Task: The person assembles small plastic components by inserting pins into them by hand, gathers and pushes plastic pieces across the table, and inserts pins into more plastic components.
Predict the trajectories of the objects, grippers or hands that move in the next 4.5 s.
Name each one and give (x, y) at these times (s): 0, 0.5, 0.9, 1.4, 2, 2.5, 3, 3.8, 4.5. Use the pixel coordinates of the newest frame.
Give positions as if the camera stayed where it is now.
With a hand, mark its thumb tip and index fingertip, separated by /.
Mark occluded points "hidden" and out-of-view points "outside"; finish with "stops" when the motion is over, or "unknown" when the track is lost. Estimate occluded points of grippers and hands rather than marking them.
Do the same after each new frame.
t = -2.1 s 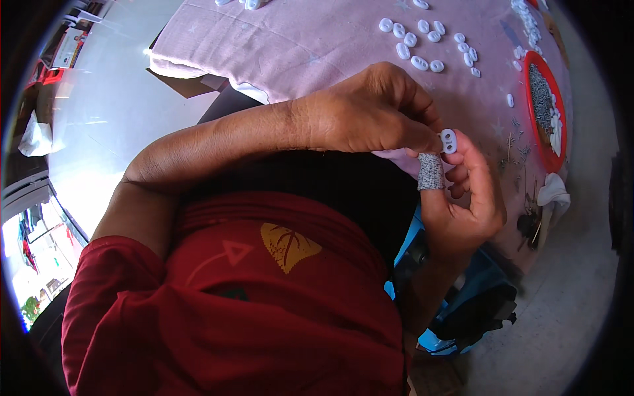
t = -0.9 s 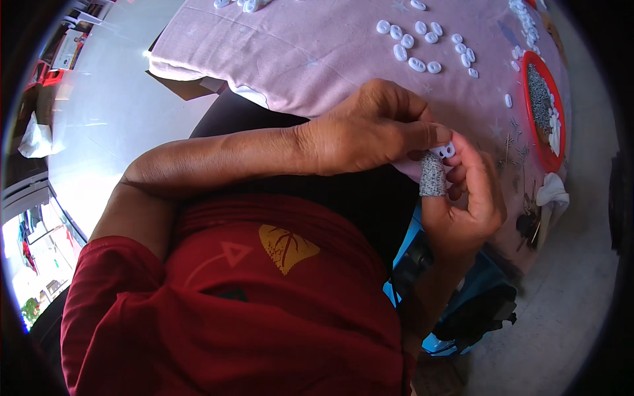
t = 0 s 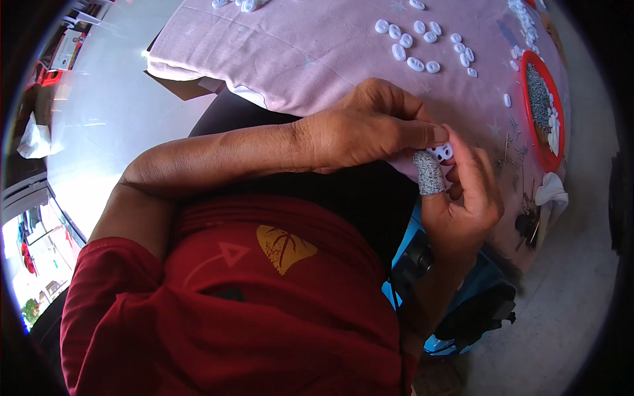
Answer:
white oval cord lock: (441, 152) (443, 158) (441, 160) (437, 165) (434, 169) (444, 159) (444, 157) hidden hidden
left hand: (443, 140)/(436, 152) (444, 144)/(437, 156) (447, 147)/(436, 160) (443, 154)/(431, 163) (436, 157)/(432, 164) (445, 145)/(441, 154) (443, 143)/(441, 153) (432, 105)/(428, 113) (418, 96)/(417, 86)
right hand: (438, 160)/(449, 129) (440, 163)/(450, 134) (431, 163)/(451, 140) (432, 166)/(452, 167) (431, 169)/(447, 170) (434, 171)/(452, 166) (441, 163)/(452, 134) (453, 132)/(454, 114) (424, 113)/(432, 98)

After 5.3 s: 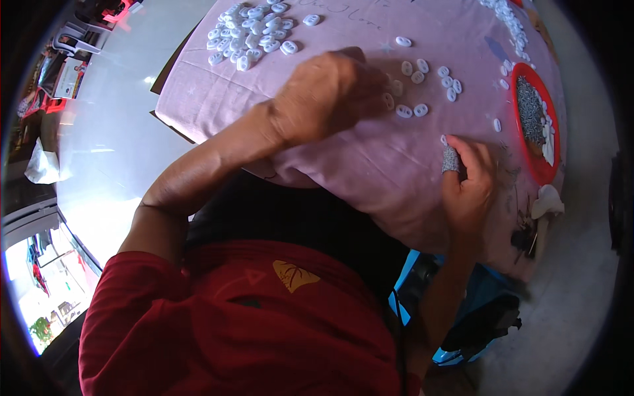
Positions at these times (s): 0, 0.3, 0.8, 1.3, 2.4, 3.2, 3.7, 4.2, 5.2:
small white plastic plunger: (444, 141) (443, 151) (443, 151) (443, 151) (442, 168) (431, 175) (435, 183) (435, 185) (433, 189)
small metal spring pin: hidden hidden hidden hidden (455, 178) (443, 186) (438, 189) (436, 191) (436, 195)
white oval cord lock housing: (421, 110) (415, 129) stops
white oval cord lock housing: (396, 87) (426, 115) stops
left hand: (375, 96)/(384, 78) (403, 132)/(418, 115) (411, 143)/(426, 128) (429, 146)/(443, 134) (438, 167)/(444, 162) (426, 182)/(439, 170) (422, 185)/(440, 179) (425, 189)/(441, 182) (424, 193)/(436, 187)
right hand: (456, 160)/(455, 139) (464, 181)/(467, 162) (493, 187)/(497, 171) (471, 184)/(475, 173) (455, 192)/(461, 175) (445, 201)/(451, 184) (438, 206)/(450, 190) (437, 208)/(449, 193) (434, 206)/(448, 196)

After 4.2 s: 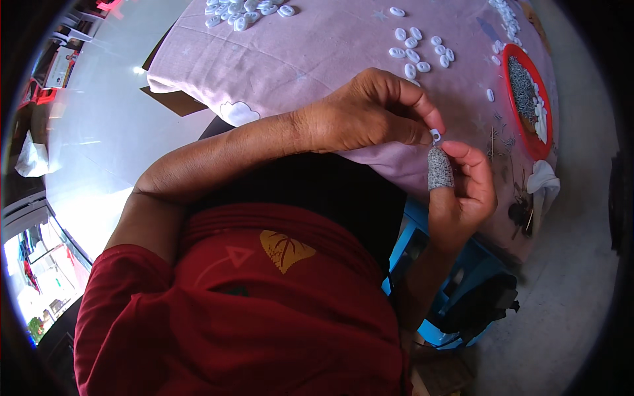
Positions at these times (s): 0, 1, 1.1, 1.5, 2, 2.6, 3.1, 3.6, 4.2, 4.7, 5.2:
small white plastic plunger: (435, 135) (434, 139) (432, 137) (428, 126) (422, 130) hidden hidden (412, 106) (417, 109) (421, 118) (419, 118)
small metal spring pin: (436, 145) (436, 147) (435, 144) (430, 135) (425, 134) (422, 131) (415, 128) (417, 114) (423, 119) (425, 126) (424, 126)
white oval cord lock housing: (414, 83) (414, 83) (414, 83) (414, 83) (414, 83) (414, 83) (408, 80) (433, 121) (434, 128) (431, 131) (430, 133)
left hand: (425, 138)/(440, 133) (424, 143)/(436, 138) (422, 142)/(434, 137) (419, 130)/(430, 125) (417, 135)/(429, 133) (417, 132)/(426, 131) (405, 120)/(418, 118) (403, 107)/(416, 105) (409, 115)/(418, 111) (414, 124)/(424, 120) (412, 122)/(422, 118)
right hand: (437, 162)/(449, 145) (435, 159)/(449, 147) (434, 157)/(447, 145) (433, 150)/(438, 139) (427, 144)/(430, 140) (427, 143)/(428, 135) (427, 102)/(421, 78) (449, 137)/(448, 115) (438, 137)/(441, 124) (436, 143)/(438, 126) (434, 146)/(437, 128)

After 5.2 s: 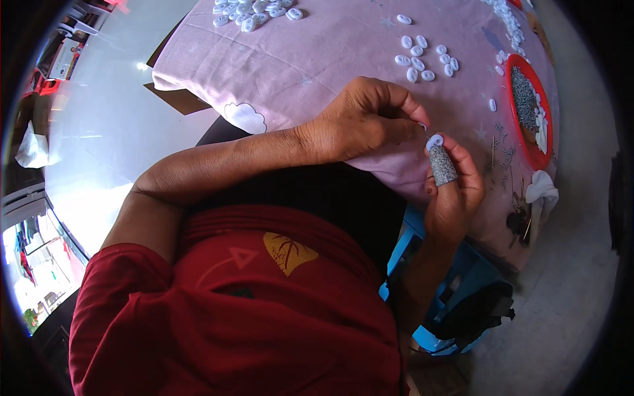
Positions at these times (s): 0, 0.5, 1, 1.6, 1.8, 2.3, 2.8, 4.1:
white oval cord lock housing: (434, 142) (430, 141) (433, 144) (437, 151) (437, 152) (436, 150) (441, 155) (433, 154)
right hand: (437, 154)/(440, 137) (434, 156)/(437, 138) (437, 156)/(439, 138) (440, 165)/(439, 145) (441, 163)/(442, 146) (435, 164)/(440, 146) (438, 168)/(445, 149) (429, 166)/(441, 142)

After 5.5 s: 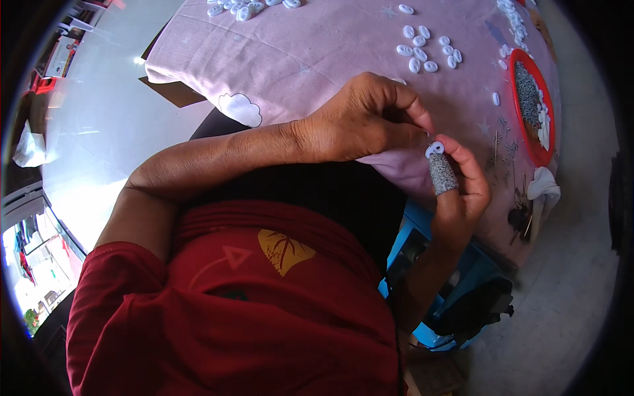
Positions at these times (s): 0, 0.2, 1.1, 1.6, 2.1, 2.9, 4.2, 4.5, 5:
left hand: (421, 140)/(430, 136) (421, 139)/(430, 135) (423, 140)/(431, 137) (428, 145)/(435, 142) (422, 147)/(430, 142) (427, 142)/(430, 143) (427, 147)/(427, 149) (434, 142)/(433, 145) (436, 142)/(430, 154)

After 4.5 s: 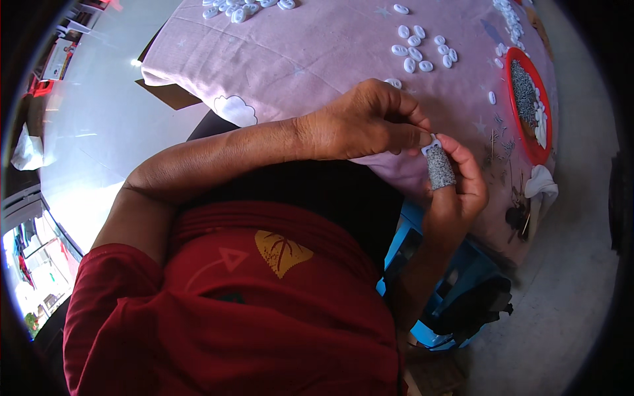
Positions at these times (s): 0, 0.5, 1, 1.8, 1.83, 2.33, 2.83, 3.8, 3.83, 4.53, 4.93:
white oval cord lock housing: (431, 146) (431, 149) (428, 155) (429, 157) (429, 157) (428, 159) (429, 160) (426, 163) (425, 162) (434, 157) (438, 156)
left hand: (430, 142)/(429, 144) (432, 142)/(425, 153) (430, 140)/(426, 149) (431, 145)/(423, 152) stops
right hand: (436, 159)/(441, 137) (436, 166)/(441, 135) (437, 173)/(441, 146) (420, 166)/(441, 140) (420, 167)/(442, 141) (418, 163)/(438, 143) (419, 162)/(440, 140) (423, 165)/(430, 150) (423, 164)/(430, 150) (424, 165)/(441, 139) (430, 169)/(446, 140)

